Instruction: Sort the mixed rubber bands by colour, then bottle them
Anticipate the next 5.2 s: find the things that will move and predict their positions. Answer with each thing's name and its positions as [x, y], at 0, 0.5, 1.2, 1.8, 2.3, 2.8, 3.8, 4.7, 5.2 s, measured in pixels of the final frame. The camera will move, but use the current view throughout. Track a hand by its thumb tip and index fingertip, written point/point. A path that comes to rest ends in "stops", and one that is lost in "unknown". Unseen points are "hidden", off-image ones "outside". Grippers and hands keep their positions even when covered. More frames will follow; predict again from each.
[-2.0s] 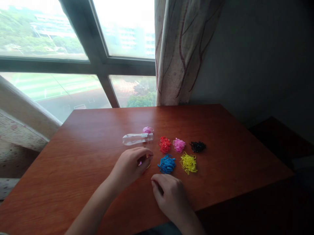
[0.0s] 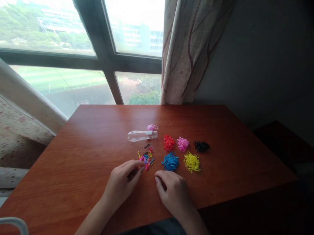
yellow rubber band: hidden hidden hidden [143, 163] [142, 165] [141, 165] [196, 165] hidden hidden
red rubber band: hidden [147, 160] [169, 140] hidden hidden hidden hidden hidden hidden
left hand: [141, 168]/[145, 168] [145, 162]/[147, 162] [167, 141]/[169, 141] [139, 161]/[140, 161] [135, 169]/[138, 168] [134, 169]/[138, 167] [135, 169]/[139, 168] [138, 171]/[142, 167] [144, 172]/[145, 170]
right hand: [159, 178]/[154, 179] [159, 178]/[155, 180] [160, 178]/[154, 179] [157, 176]/[155, 179] [147, 169]/[143, 168] [146, 169]/[143, 169] [200, 168]/[200, 167] [156, 179]/[151, 183] [157, 180]/[151, 184]

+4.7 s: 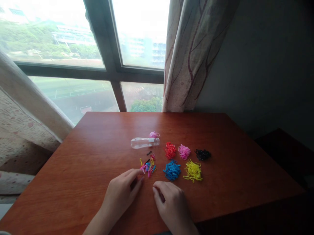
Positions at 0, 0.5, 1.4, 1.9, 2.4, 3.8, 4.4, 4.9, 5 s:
red rubber band: hidden hidden [157, 165] [169, 146] hidden hidden hidden hidden hidden
left hand: [140, 178]/[145, 175] [146, 180]/[148, 177] [156, 161]/[157, 162] [169, 146]/[169, 147] [151, 160]/[152, 160] [140, 179]/[143, 178] stops
right hand: [159, 187]/[154, 191] [159, 188]/[154, 192] [159, 189]/[154, 192] [159, 189]/[153, 192] [158, 189]/[152, 189] [156, 187]/[149, 181] [153, 177]/[150, 178] [157, 174]/[153, 179] [157, 175]/[153, 180]

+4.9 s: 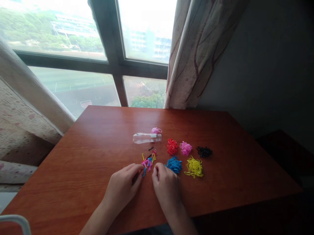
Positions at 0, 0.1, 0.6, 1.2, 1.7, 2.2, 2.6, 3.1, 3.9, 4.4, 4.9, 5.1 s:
blue rubber band: [144, 173] [144, 173] [144, 173] [144, 173] [147, 171] [171, 163] [172, 162] hidden hidden hidden hidden hidden
pink rubber band: hidden hidden hidden hidden hidden hidden hidden [149, 169] [149, 167] [150, 167] [183, 150] [189, 149]
left hand: [141, 173]/[144, 171] [141, 172]/[144, 171] [141, 172]/[144, 170] [143, 176]/[143, 175] [141, 175]/[144, 175] [167, 165]/[168, 167] [170, 164]/[172, 166] [144, 169]/[147, 169] [143, 171]/[145, 172] stops
right hand: [158, 169]/[154, 174] [158, 170]/[154, 175] [201, 169]/[200, 170] [172, 180]/[168, 181] [164, 183]/[158, 185] [164, 185]/[160, 191] [165, 185]/[160, 191] [162, 183]/[157, 186] [153, 171]/[150, 173] [153, 170]/[150, 172] [183, 154]/[182, 157] [192, 148]/[191, 151]

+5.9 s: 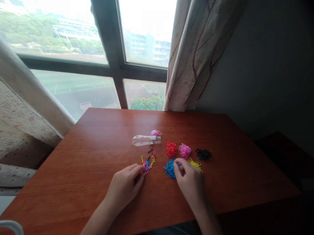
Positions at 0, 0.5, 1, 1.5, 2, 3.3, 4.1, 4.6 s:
pink rubber band: hidden [152, 169] [152, 169] [152, 169] [166, 161] hidden hidden hidden
left hand: [143, 174]/[145, 174] [144, 173]/[144, 175] [144, 172]/[145, 171] [136, 169]/[138, 170] [156, 160]/[157, 162] [151, 159]/[152, 160] [139, 172]/[142, 171] [139, 172]/[142, 172]
right hand: [177, 164]/[174, 166] [156, 185]/[152, 191] [155, 187]/[151, 191] [155, 187]/[151, 190] [155, 187]/[152, 192] [155, 187]/[151, 190] [150, 174]/[148, 174] [149, 172]/[146, 174]

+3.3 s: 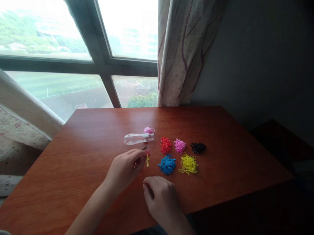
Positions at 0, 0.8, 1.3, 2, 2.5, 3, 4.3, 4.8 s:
pink rubber band: hidden [140, 170] [138, 170] [137, 170] [181, 147] [176, 162] hidden hidden
left hand: [143, 158]/[145, 159] [132, 172]/[135, 170] stops
right hand: [149, 186]/[144, 189] [144, 173]/[141, 173] [142, 171]/[140, 173] [142, 173]/[138, 176] [183, 147]/[182, 148] [187, 143]/[186, 145] [186, 144]/[186, 147] [181, 145]/[180, 147]

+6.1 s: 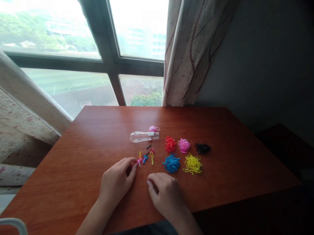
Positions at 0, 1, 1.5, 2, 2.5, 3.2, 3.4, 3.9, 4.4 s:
blue rubber band: hidden hidden [143, 158] [164, 160] [164, 162] hidden hidden hidden hidden
yellow rubber band: [152, 160] [152, 160] [152, 160] [152, 160] [152, 160] [152, 160] [152, 160] [151, 160] [151, 166]
left hand: [136, 165]/[136, 163] [142, 161]/[142, 160] [141, 163]/[139, 163] [159, 162]/[161, 164] [157, 160]/[157, 161] [136, 165]/[136, 166] [136, 166]/[137, 167] [138, 168]/[139, 168] [138, 168]/[139, 168]
right hand: [152, 182]/[148, 185] [152, 182]/[148, 185] [152, 182]/[149, 185] [153, 183]/[151, 187] [152, 181]/[149, 184] [160, 175]/[157, 164] [160, 174]/[158, 164] [155, 166]/[153, 168] [156, 170]/[153, 172]

